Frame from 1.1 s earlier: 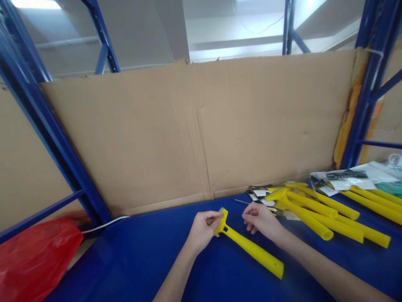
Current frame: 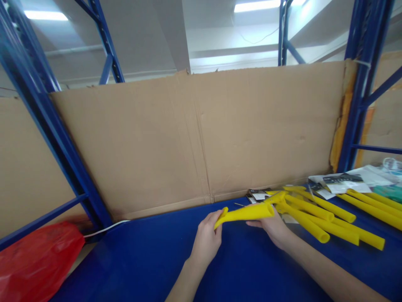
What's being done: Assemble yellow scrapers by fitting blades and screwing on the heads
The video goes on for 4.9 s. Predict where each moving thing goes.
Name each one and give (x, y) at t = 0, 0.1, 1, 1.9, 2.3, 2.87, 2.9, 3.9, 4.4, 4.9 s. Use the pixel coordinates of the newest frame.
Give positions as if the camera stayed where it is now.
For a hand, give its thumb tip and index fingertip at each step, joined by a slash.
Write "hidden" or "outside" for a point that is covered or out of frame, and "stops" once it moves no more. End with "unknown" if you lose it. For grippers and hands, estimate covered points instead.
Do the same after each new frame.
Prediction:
yellow plastic scraper: (242, 215) (227, 200) (223, 202) (222, 203) (222, 202) (223, 204) (223, 204) (207, 198) stops
yellow and black screwdriver: (260, 210) (260, 210) (260, 210) (260, 210) (260, 210) (260, 210) (260, 210) (260, 211) (244, 217) (241, 219)
yellow plastic scraper: (300, 217) (300, 217) (300, 217) (300, 217) (300, 217) (300, 217) (300, 217) (310, 223) (305, 236) (305, 236)
left hand: (219, 222)/(226, 209) (224, 221)/(227, 212) (235, 229)/(236, 224) (236, 229)/(237, 224) (236, 229)/(237, 222) (236, 230)/(237, 223) (236, 230)/(237, 224) (217, 218)/(218, 212) stops
right hand: (245, 210)/(246, 208) (241, 213)/(241, 213) (233, 224)/(234, 225) (233, 223)/(232, 220) (234, 221)/(233, 218) (236, 222)/(233, 221) (236, 222)/(232, 221) (274, 218)/(264, 209) (258, 222)/(247, 213) (256, 225)/(245, 217)

